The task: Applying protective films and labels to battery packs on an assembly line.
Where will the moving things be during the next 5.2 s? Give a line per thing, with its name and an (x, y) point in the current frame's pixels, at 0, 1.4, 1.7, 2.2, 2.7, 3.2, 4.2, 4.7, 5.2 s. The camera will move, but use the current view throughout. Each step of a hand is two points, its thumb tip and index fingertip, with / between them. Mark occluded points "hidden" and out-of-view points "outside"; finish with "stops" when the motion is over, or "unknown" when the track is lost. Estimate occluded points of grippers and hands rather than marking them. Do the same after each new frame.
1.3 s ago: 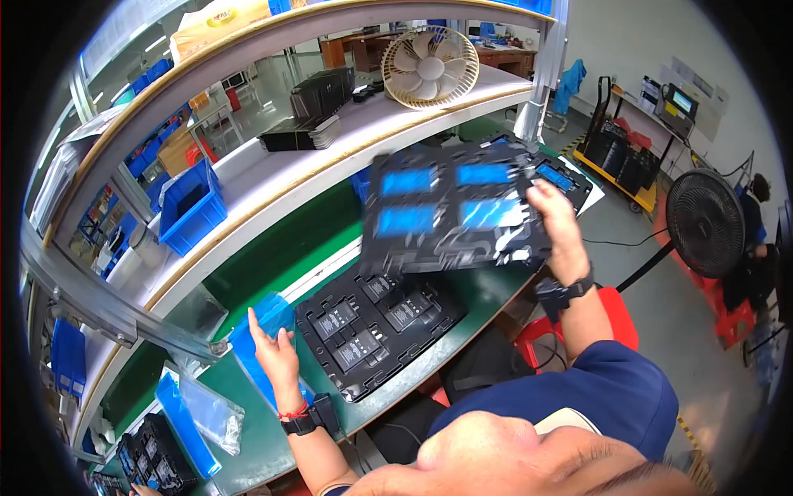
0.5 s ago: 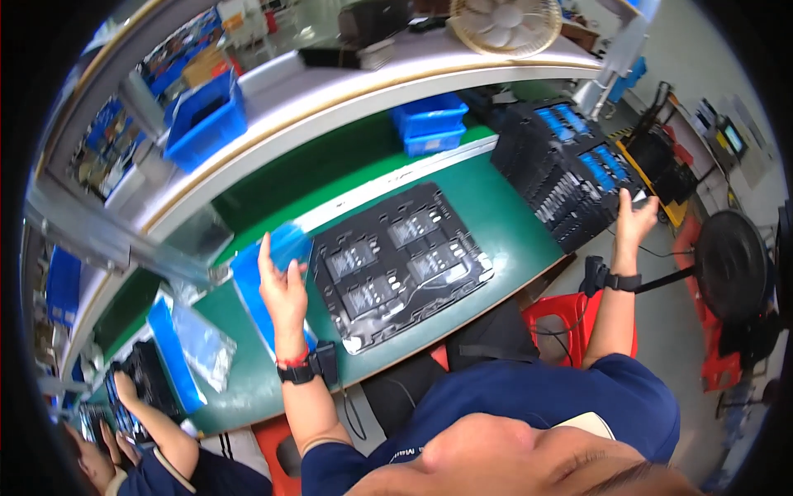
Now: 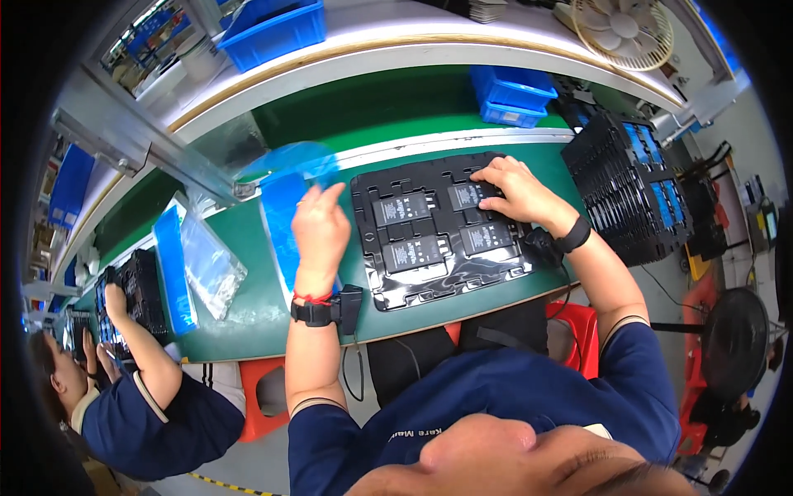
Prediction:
clear backing sheet for blue films: (301, 166) (361, 138) (358, 145) (341, 168) (338, 162) (330, 161) (406, 188) (416, 212) (378, 216)
left hand: (333, 204)/(339, 187) (375, 222)/(373, 204) (375, 228)/(370, 199) (371, 216)/(363, 196) (371, 219)/(362, 194) (372, 220)/(364, 193) (395, 238)/(386, 180) (401, 237)/(401, 230) (371, 219)/(372, 204)
right hand: (487, 207)/(479, 181) (442, 231)/(437, 217) (442, 266)/(433, 242) (448, 267)/(447, 264) (503, 246)/(492, 217) (493, 246)/(491, 227) (435, 222)/(436, 189) (444, 231)/(447, 223) (505, 181)/(509, 183)

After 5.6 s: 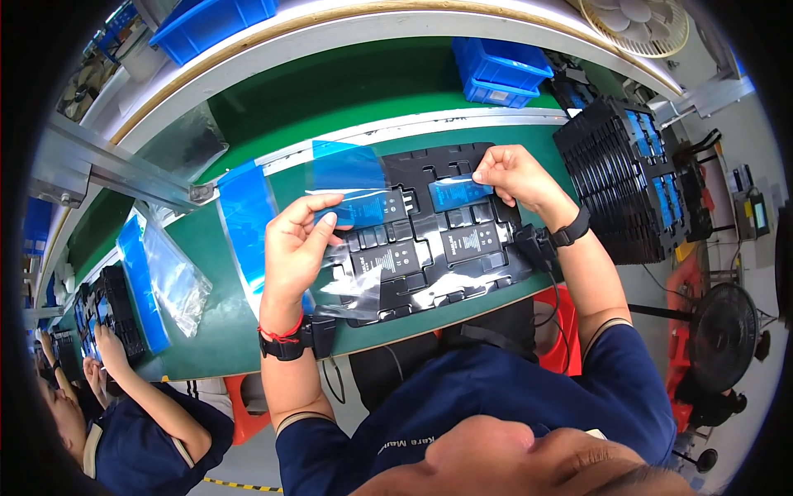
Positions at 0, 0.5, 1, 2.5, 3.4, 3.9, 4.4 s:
clear backing sheet for blue films: (348, 223) (348, 221) (347, 211) (351, 237) (358, 212) (362, 199) (374, 218)
blue protective film piece: hidden hidden hidden (462, 197) (469, 242) (463, 241) hidden
left hand: (334, 217)/(339, 195) (333, 215)/(338, 195) (334, 215)/(337, 191) (325, 222)/(339, 215) unknown
right hand: (474, 176)/(482, 179) (475, 176)/(483, 180) (473, 179)/(481, 181) (491, 214)/(497, 210) (484, 226)/(498, 231) (486, 226)/(505, 218) (408, 220)/(409, 203)

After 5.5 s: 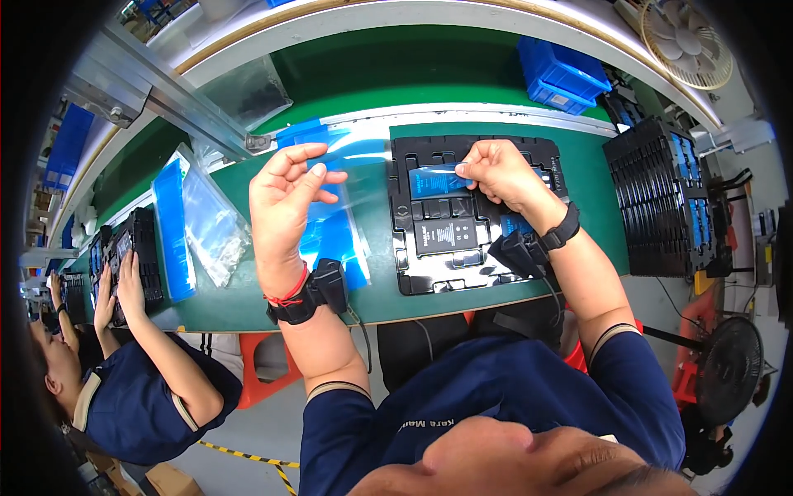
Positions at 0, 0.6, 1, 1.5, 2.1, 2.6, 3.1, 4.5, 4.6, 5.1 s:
clear backing sheet for blue films: (349, 167) (358, 164) (402, 166) (428, 194) (403, 238) (385, 263) (348, 259) (369, 282) (370, 280) (367, 254)
blue protective film piece: hidden hidden hidden hidden (507, 133) (439, 194) (457, 223) (434, 238) (434, 236) (443, 234)
left hand: (321, 166)/(323, 147) (331, 166)/(332, 145) (387, 175)/(370, 126) (418, 210)/(423, 137) (384, 193)/(410, 196) (425, 207)/(430, 229) (377, 201)/(364, 219) (394, 248)/(419, 233) (395, 248)/(419, 233) (379, 214)/(391, 196)
right hand: (455, 168)/(467, 171) (454, 173)/(465, 175) (437, 191)/(443, 174) (445, 208)/(443, 196) (517, 147)/(516, 147) (466, 193)/(466, 161) (475, 219)/(493, 225) (456, 232)/(472, 236) (455, 233)/(472, 233) (569, 205)/(582, 199)

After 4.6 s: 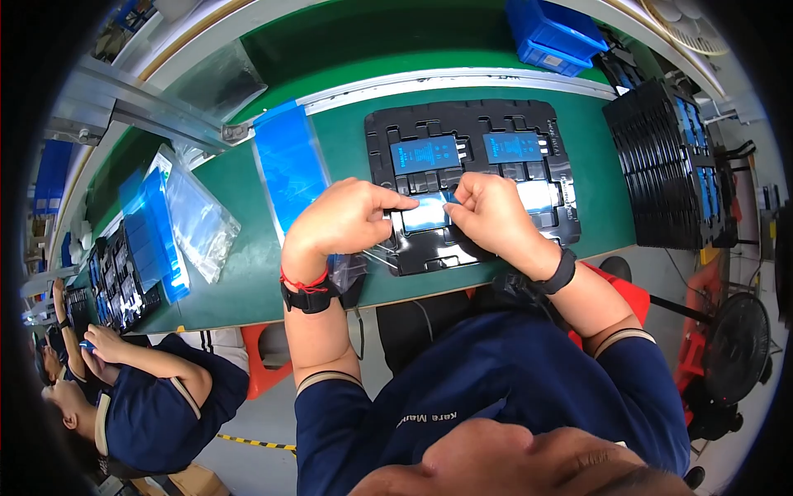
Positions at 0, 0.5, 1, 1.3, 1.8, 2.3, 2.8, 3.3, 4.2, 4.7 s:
black plastic battery tray: (473, 181) (473, 181) (485, 176) (531, 163) (704, 156) (693, 154) (707, 160) stops
black plastic battery tray: hidden hidden hidden hidden (488, 184) (488, 184) (488, 184) (488, 184) (476, 188) (471, 194)
clear backing sheet for blue films: (359, 263) (355, 235) (340, 221) (333, 206) (334, 202) (321, 201) hidden hidden hidden hidden
blue protective film piece: (512, 148) (512, 148) (529, 143) (599, 132) (711, 131) (703, 131) (732, 152) hidden hidden hidden
blue protective film piece: (534, 195) (534, 195) (563, 210) (635, 218) (736, 201) (721, 199) (738, 209) hidden hidden hidden
blue protective film piece: (425, 154) (425, 154) (429, 156) (491, 121) (696, 126) (687, 123) (717, 140) hidden hidden hidden
blue protective film piece: (425, 211) (434, 209) (424, 207) (467, 180) (707, 189) (694, 186) (724, 204) hidden hidden hidden
black battery pack: hidden hidden hidden hidden (434, 206) (434, 206) (434, 206) (434, 206) (442, 226) (453, 247)
left hand: (382, 227)/(408, 209) (363, 192)/(376, 172) (353, 182)/(361, 166) (342, 163)/(352, 151) (339, 153)/(350, 145) (317, 146)/(324, 140) (570, 292)/(581, 247) (382, 233)/(375, 216) (409, 246)/(399, 216) (412, 255)/(416, 253)
right hand: (447, 207)/(465, 205) (569, 172)/(583, 165) (559, 169)/(556, 151) (621, 172)/(616, 145) (718, 216)/(729, 212) (701, 218)/(720, 231) (582, 271)/(573, 256) (590, 228)/(584, 234) (537, 206)/(532, 182) (529, 202)/(534, 192)

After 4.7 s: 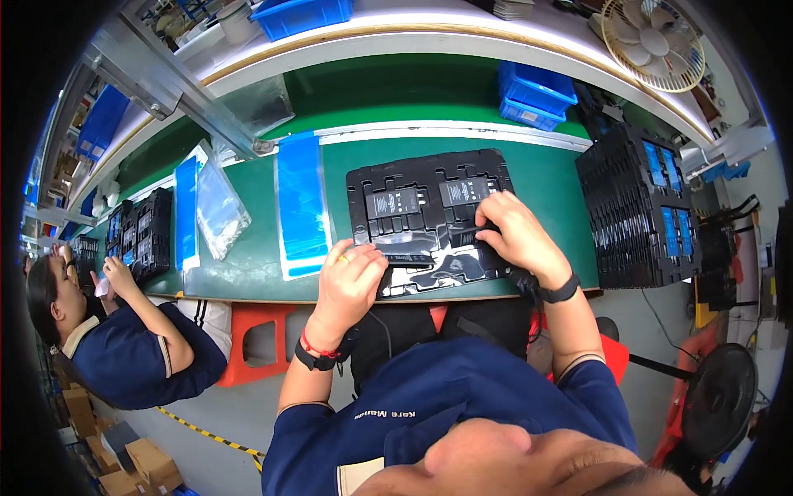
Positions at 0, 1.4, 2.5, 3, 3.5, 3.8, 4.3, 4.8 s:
black battery pack: (404, 258) (389, 250) stops
left hand: (377, 266)/(380, 264) (371, 212)/(368, 192) (387, 221)/(387, 209) (388, 215)/(386, 189) (391, 215)/(392, 190) (383, 218)/(385, 192) (380, 221)/(384, 195) (320, 227)/(308, 195)
right hand: (486, 236)/(488, 227) (474, 201)/(475, 182) (500, 229)/(496, 208) (495, 242)/(497, 216) stops

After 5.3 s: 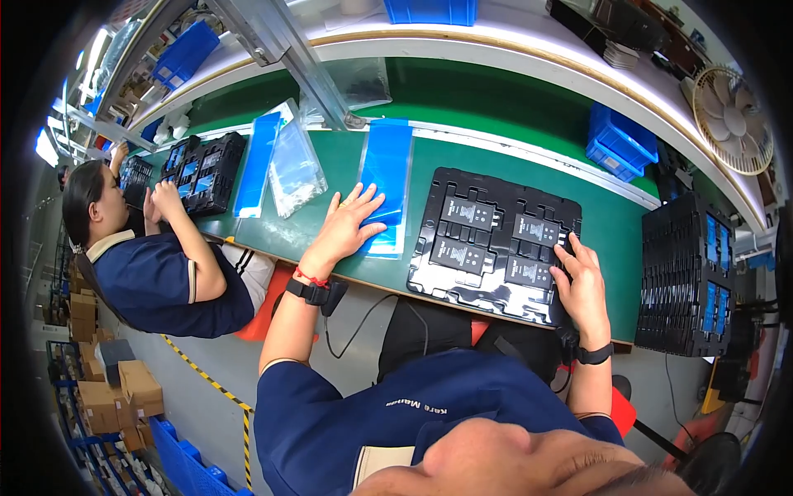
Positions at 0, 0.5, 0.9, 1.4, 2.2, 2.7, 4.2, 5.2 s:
clear backing sheet for blue films: (385, 186) (369, 160) (497, 185) (492, 181) (469, 165) (467, 160) (479, 187) (475, 176)
blue protective film piece: hidden hidden hidden hidden hidden hidden (533, 224) (531, 275)
left hand: (384, 234)/(380, 197) (377, 170)/(372, 160) (499, 215)/(489, 204) (472, 174)/(489, 166) (463, 179)/(473, 159) (461, 179)/(470, 160) (475, 199)/(475, 199) (463, 188)/(474, 169)

